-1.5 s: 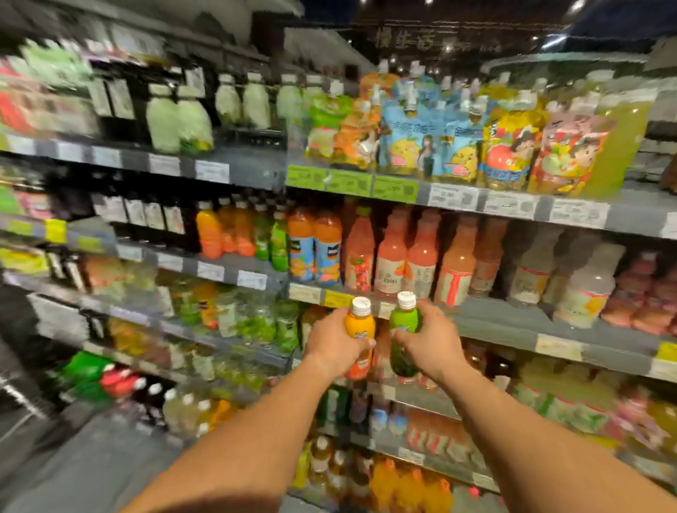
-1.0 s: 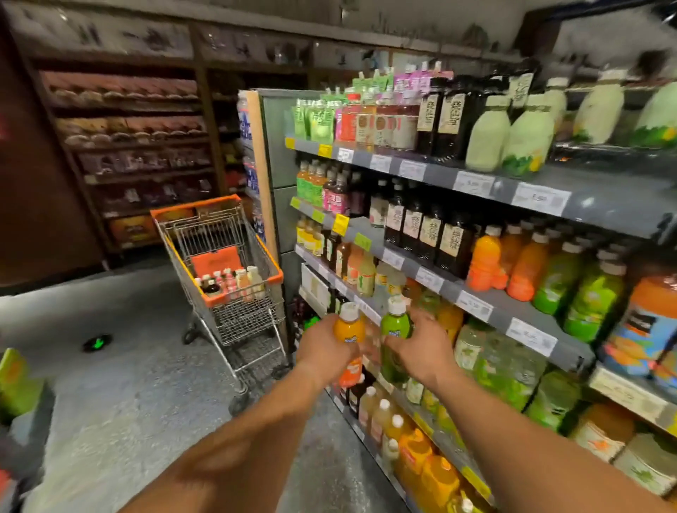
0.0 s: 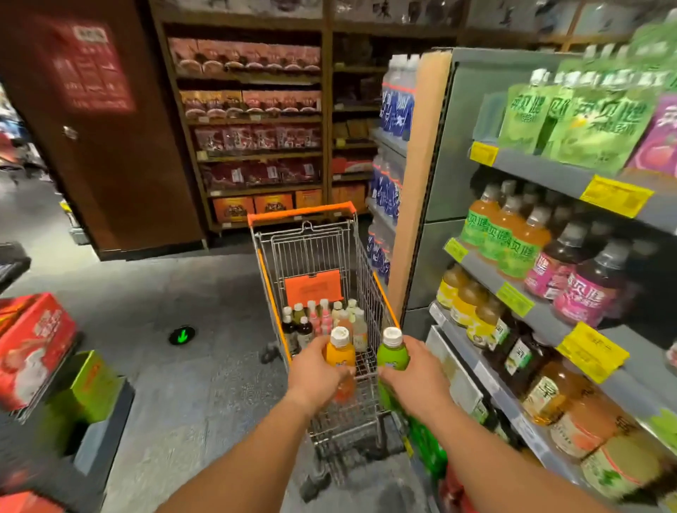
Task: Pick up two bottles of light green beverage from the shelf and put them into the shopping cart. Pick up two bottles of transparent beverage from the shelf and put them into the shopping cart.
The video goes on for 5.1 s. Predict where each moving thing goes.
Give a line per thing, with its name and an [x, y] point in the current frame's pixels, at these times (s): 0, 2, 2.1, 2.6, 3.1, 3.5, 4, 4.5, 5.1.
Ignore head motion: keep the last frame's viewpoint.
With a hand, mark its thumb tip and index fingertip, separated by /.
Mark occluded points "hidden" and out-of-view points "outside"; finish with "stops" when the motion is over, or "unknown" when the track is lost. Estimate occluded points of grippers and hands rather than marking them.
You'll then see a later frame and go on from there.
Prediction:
small orange drink bottle with white cap: [341, 365] [321, 339] stops
small bright green drink bottle with white cap: [392, 367] [332, 334] stops
left hand: [355, 369]/[342, 343] [320, 331]/[309, 319] [318, 330]/[308, 316] [319, 309]/[310, 295] [350, 294]/[352, 263] [437, 382]/[453, 327] [480, 452]/[484, 391] [584, 418]/[578, 389] [609, 419]/[597, 420]
right hand: [378, 369]/[387, 343] [328, 322]/[333, 314] [327, 325]/[330, 315] [336, 311]/[340, 310] [365, 309]/[388, 310] [450, 429]/[490, 444] [508, 505]/outside [588, 430]/[623, 456] [628, 438]/[618, 462]

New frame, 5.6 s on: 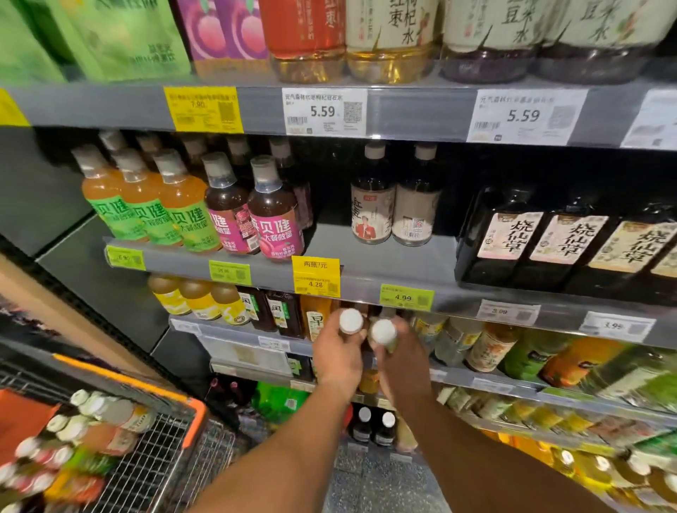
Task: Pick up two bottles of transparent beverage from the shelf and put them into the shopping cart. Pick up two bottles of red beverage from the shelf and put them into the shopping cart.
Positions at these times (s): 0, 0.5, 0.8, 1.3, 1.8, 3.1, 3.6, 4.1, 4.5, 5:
peach drink bottle with white cap: [350, 333] [225, 390] [13, 473] outside outside outside stops
pale yellow-green drink bottle with white cap: [383, 343] [271, 383] [73, 440] outside [37, 504] outside stops
left hand: [364, 333]/[359, 311] [235, 379]/[221, 367] [20, 455]/outside outside outside outside outside outside outside outside
right hand: [380, 345]/[389, 323] [258, 385]/[268, 354] [56, 443]/[72, 409] outside [32, 509]/[34, 495] outside/[9, 495] outside outside outside outside

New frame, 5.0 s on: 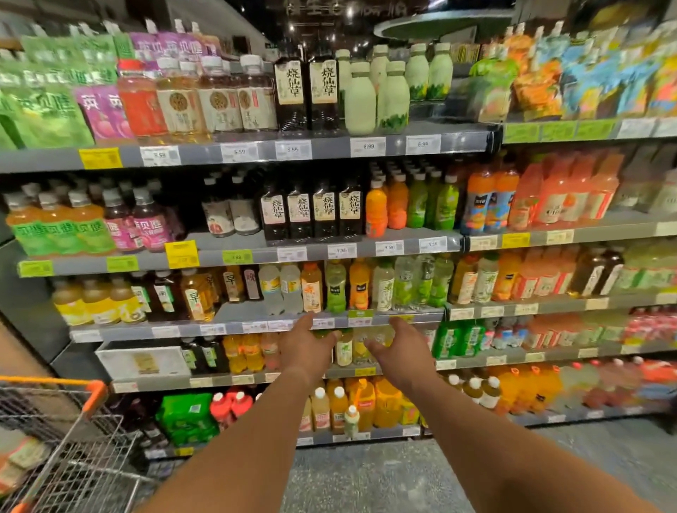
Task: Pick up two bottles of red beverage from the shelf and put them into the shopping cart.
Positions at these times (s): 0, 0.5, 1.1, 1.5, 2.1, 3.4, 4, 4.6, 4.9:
light green juice bottle with yellow cap: [335, 286] [335, 286] [337, 278] [338, 277] [327, 286] outside outside outside outside
orange juice bottle with yellow cap: [360, 285] [360, 285] [357, 280] [357, 281] [350, 283] outside outside outside outside
left hand: [335, 328]/[314, 311] [338, 287]/[321, 277] [345, 272]/[328, 271] [343, 269]/[332, 270] [338, 280]/[326, 275] outside outside outside outside
right hand: [366, 336]/[390, 318] [357, 292]/[373, 287] [350, 278]/[364, 274] [349, 275]/[365, 271] [344, 287]/[349, 273] outside outside outside outside

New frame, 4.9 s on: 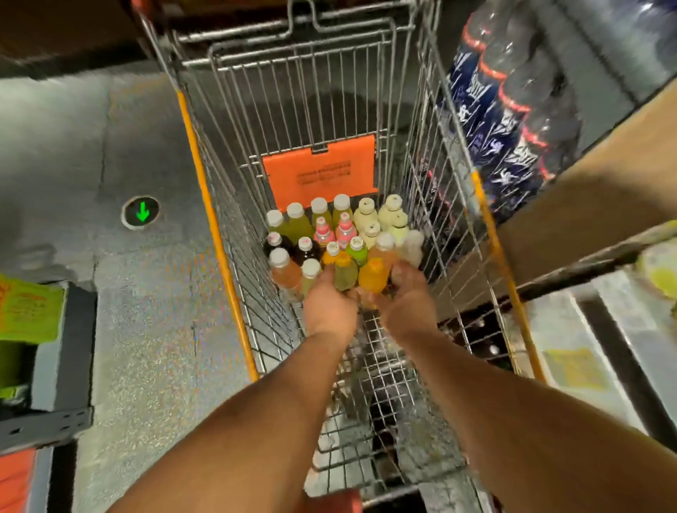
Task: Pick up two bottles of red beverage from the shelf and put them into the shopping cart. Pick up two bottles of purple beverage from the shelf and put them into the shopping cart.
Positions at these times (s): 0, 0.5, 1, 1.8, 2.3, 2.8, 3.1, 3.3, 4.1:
left hand: [354, 288]/[343, 263] outside unknown
right hand: [369, 292]/[389, 268] outside unknown

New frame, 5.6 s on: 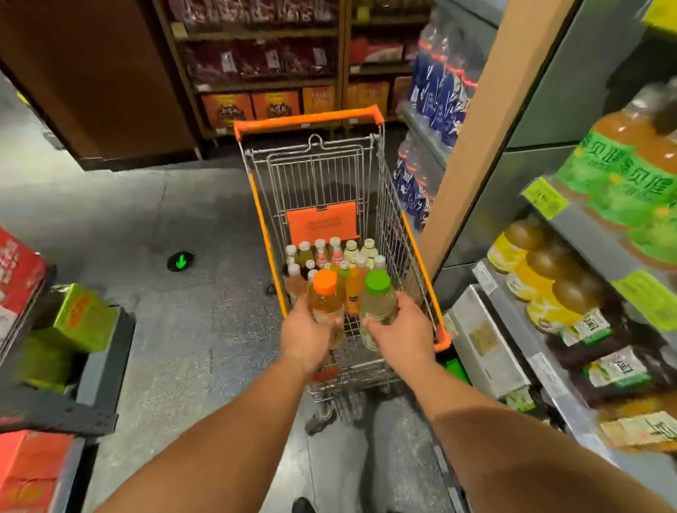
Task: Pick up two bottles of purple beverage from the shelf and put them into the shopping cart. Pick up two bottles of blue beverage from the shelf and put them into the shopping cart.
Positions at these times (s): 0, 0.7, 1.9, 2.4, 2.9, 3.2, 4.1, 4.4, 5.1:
amber tea bottle with orange cap: [326, 307] [310, 298] [306, 303] stops
pale tea bottle with green cap: [378, 307] [333, 299] [325, 297] stops
left hand: [337, 314]/[322, 298] [321, 306]/[308, 300] [337, 301]/[323, 289] outside unknown
right hand: [363, 319]/[382, 297] [328, 303]/[338, 294] [342, 300]/[360, 286] outside unknown

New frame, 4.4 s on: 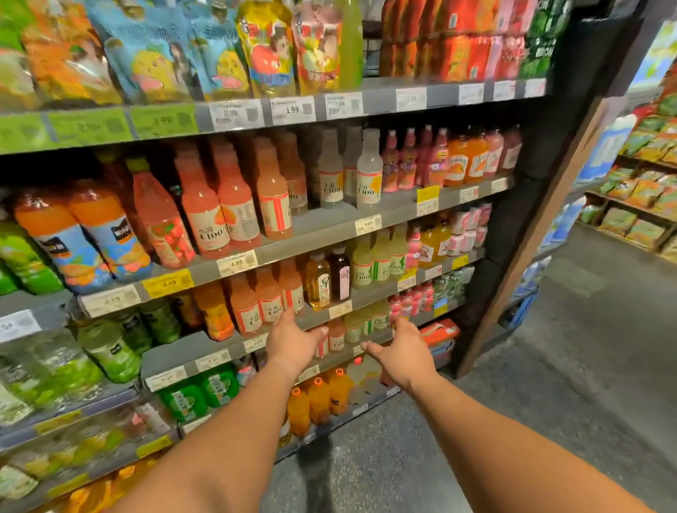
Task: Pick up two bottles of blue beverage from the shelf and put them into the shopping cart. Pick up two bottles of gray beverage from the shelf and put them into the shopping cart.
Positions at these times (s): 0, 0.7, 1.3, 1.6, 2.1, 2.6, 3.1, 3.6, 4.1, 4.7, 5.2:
golden tea bottle with white cap: [317, 280] [317, 280] [319, 279] [322, 277] [283, 316] outside hidden hidden hidden outside outside
dark tea bottle with white cap: [340, 274] [340, 274] [340, 271] [345, 269] [313, 301] outside outside hidden hidden outside outside
left hand: [328, 326]/[292, 305] [337, 284]/[325, 285] [332, 275]/[318, 276] [337, 277]/[316, 276] [303, 318]/[280, 315] outside unknown
right hand: [362, 342]/[391, 319] [348, 282]/[352, 275] [332, 277]/[339, 264] [338, 279]/[345, 261] [308, 318]/[314, 291] outside unknown

